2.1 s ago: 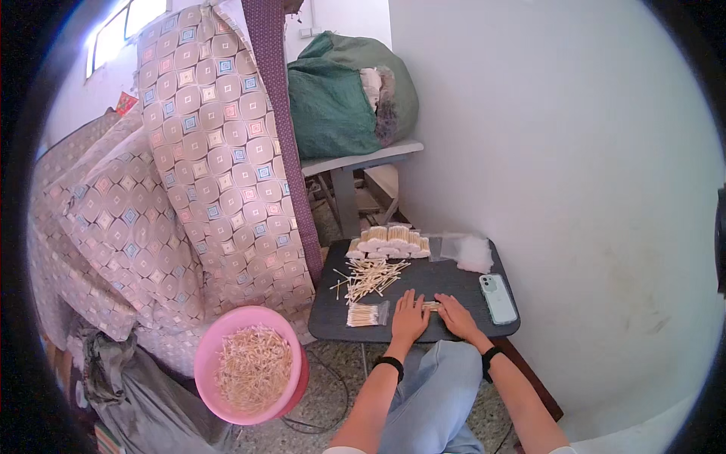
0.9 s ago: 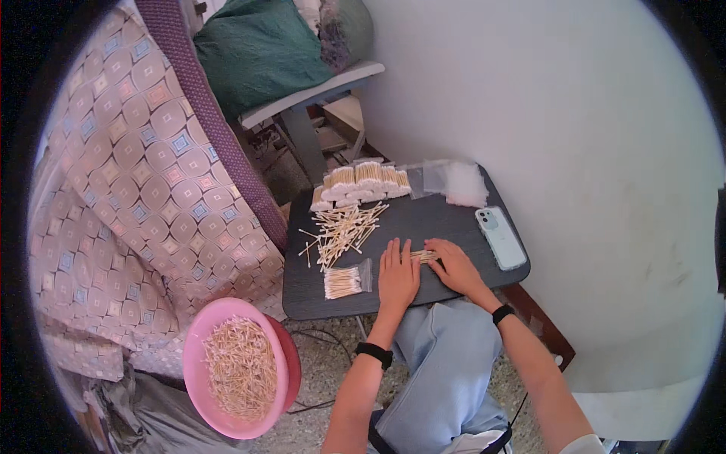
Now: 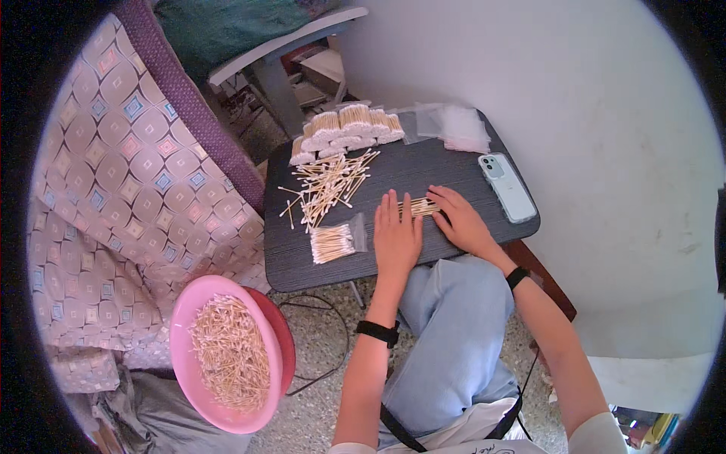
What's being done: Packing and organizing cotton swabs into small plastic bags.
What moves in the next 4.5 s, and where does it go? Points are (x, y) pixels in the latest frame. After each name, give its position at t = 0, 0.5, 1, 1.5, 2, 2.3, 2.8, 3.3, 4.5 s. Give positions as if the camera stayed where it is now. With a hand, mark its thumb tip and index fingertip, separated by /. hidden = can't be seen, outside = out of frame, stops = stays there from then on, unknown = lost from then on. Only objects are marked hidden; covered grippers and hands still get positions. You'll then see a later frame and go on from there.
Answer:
left hand: (417, 216)/(404, 196) (418, 217)/(396, 193) (415, 217)/(390, 194) (416, 218)/(394, 195) (416, 218)/(399, 197) (415, 222)/(407, 206) (413, 223)/(408, 206) (414, 222)/(390, 197) (413, 221)/(403, 213)
right hand: (435, 216)/(431, 196) (437, 212)/(434, 190) (447, 203)/(450, 193) (456, 203)/(457, 198) (441, 212)/(439, 207) (438, 216)/(436, 209) (439, 215)/(435, 203) (438, 217)/(433, 202) (437, 221)/(438, 214)

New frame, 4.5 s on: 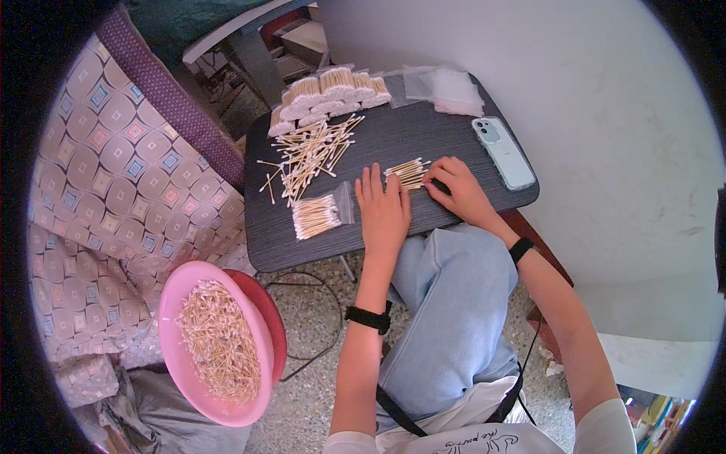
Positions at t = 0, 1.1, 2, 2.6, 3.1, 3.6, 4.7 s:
small bunch of cotton swabs: (407, 174) (422, 172) stops
left hand: (404, 189)/(393, 180) (248, 284)/(318, 207) outside outside outside (273, 317)/(322, 253) (415, 226)/(397, 188)
right hand: (430, 188)/(430, 180) (559, 162)/(488, 156) (657, 268)/(558, 226) (670, 290)/(564, 221) (641, 255)/(534, 201) (659, 332)/(592, 403) (460, 199)/(456, 167)

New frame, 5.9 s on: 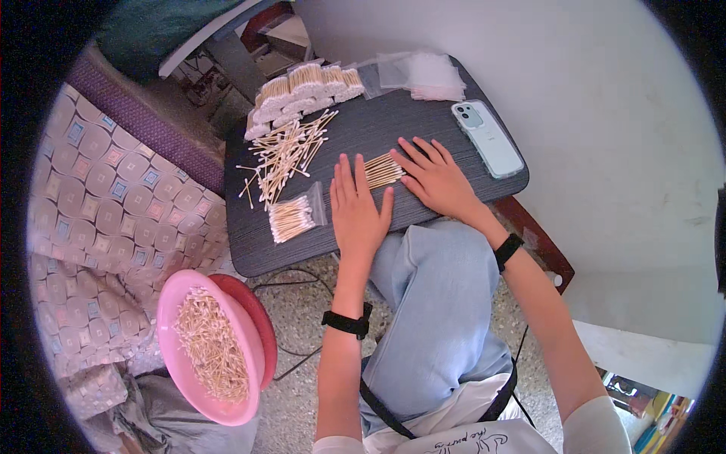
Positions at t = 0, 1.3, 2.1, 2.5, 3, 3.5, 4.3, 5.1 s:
small bunch of cotton swabs: (382, 170) (377, 170) (381, 175) (383, 172) (385, 177) (389, 173) (387, 185) (385, 190)
left hand: (387, 186)/(360, 158) (389, 189)/(364, 160) (365, 176)/(357, 165) (378, 177)/(371, 162) (392, 185)/(374, 157) (383, 183)/(368, 156) (374, 194)/(371, 171) (377, 191)/(371, 186)
right hand: (403, 179)/(395, 152) (404, 179)/(394, 152) (404, 179)/(395, 152) (405, 179)/(399, 149) (403, 185)/(389, 162) (405, 184)/(393, 157) (398, 192)/(381, 175) (394, 190)/(390, 182)

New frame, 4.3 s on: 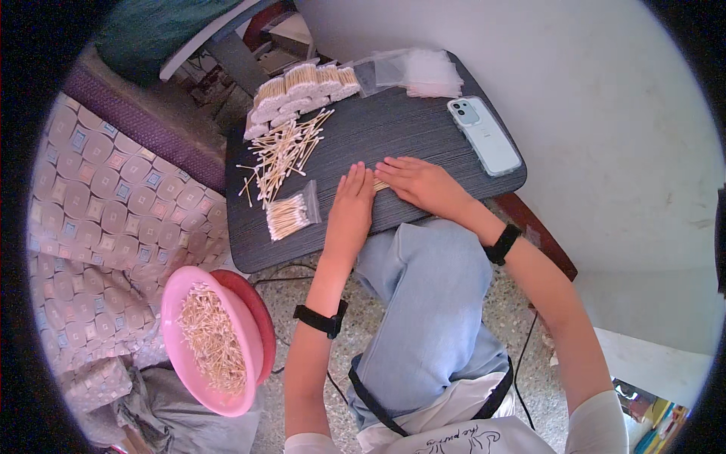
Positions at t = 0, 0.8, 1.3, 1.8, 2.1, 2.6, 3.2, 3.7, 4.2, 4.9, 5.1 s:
small bunch of cotton swabs: (379, 183) (380, 185) (384, 185) (376, 208) (362, 228) (349, 249) (344, 248) (365, 221) (362, 189) (326, 194) hidden
clear zip bag of cotton swabs: (292, 213) (292, 213) (292, 213) (292, 213) (292, 213) (292, 213) (292, 213) (297, 207) (304, 207) stops
left hand: (371, 191)/(369, 168) (375, 188)/(369, 183) (382, 192)/(374, 186) (375, 214)/(365, 209) (356, 223)/(353, 207) (311, 246)/(331, 201) (332, 230)/(329, 247) (326, 208)/(299, 193) (319, 200)/(317, 198) (308, 191)/(311, 193) (307, 192)/(310, 186)
right hand: (395, 189)/(378, 172) (390, 187)/(387, 179) (395, 188)/(392, 180) (377, 214)/(383, 212) (362, 227)/(370, 228) (354, 242)/(370, 261) (345, 254)/(360, 261) (376, 228)/(389, 229) (373, 190)/(383, 185) (333, 199)/(343, 197) (328, 202)/(334, 198)

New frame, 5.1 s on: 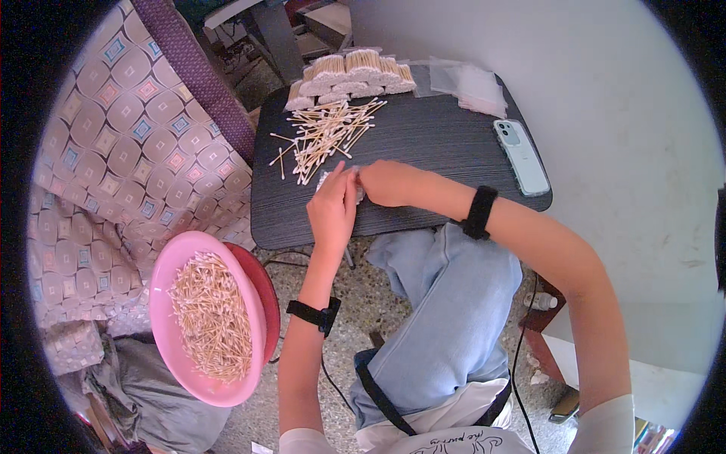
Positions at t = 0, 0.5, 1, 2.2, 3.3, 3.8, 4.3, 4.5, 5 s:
clear zip bag of cotton swabs: (343, 187) (348, 188) (342, 192) (327, 189) (353, 180) (354, 178) (354, 180) (354, 182) (363, 181)
left hand: (349, 177)/(350, 172) (369, 189)/(355, 172) (364, 190)/(349, 175) (344, 183)/(339, 167) (346, 181)/(345, 173) (345, 181)/(345, 166) (339, 179)/(347, 170) stops
right hand: (363, 191)/(368, 190) (362, 177)/(359, 162) (362, 181)/(364, 177) (362, 177)/(367, 171) (348, 150)/(349, 136) (343, 172)/(352, 161) (344, 181)/(351, 169) (342, 181)/(348, 170) (361, 148)/(364, 142)

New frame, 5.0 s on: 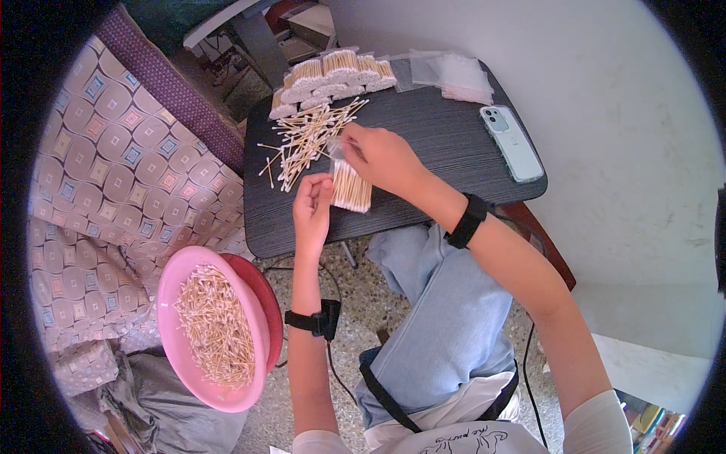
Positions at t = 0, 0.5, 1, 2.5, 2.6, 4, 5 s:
clear zip bag of cotton swabs: (351, 182) (353, 202) (344, 202) (340, 194) (341, 194) (321, 189) (321, 189)
few loose cotton swabs: hidden hidden hidden (360, 152) (365, 152) (388, 148) (390, 150)
left hand: (327, 182)/(331, 176) (327, 179)/(330, 178) (324, 186)/(327, 180) (335, 188)/(327, 180) (342, 190)/(332, 180) (402, 177)/(395, 151) (384, 161)/(381, 138)
right hand: (346, 149)/(349, 143) (362, 174)/(352, 154) (327, 172)/(303, 150) (350, 160)/(348, 161) (354, 159)/(352, 160) (407, 145)/(400, 142) (388, 153)/(382, 143)

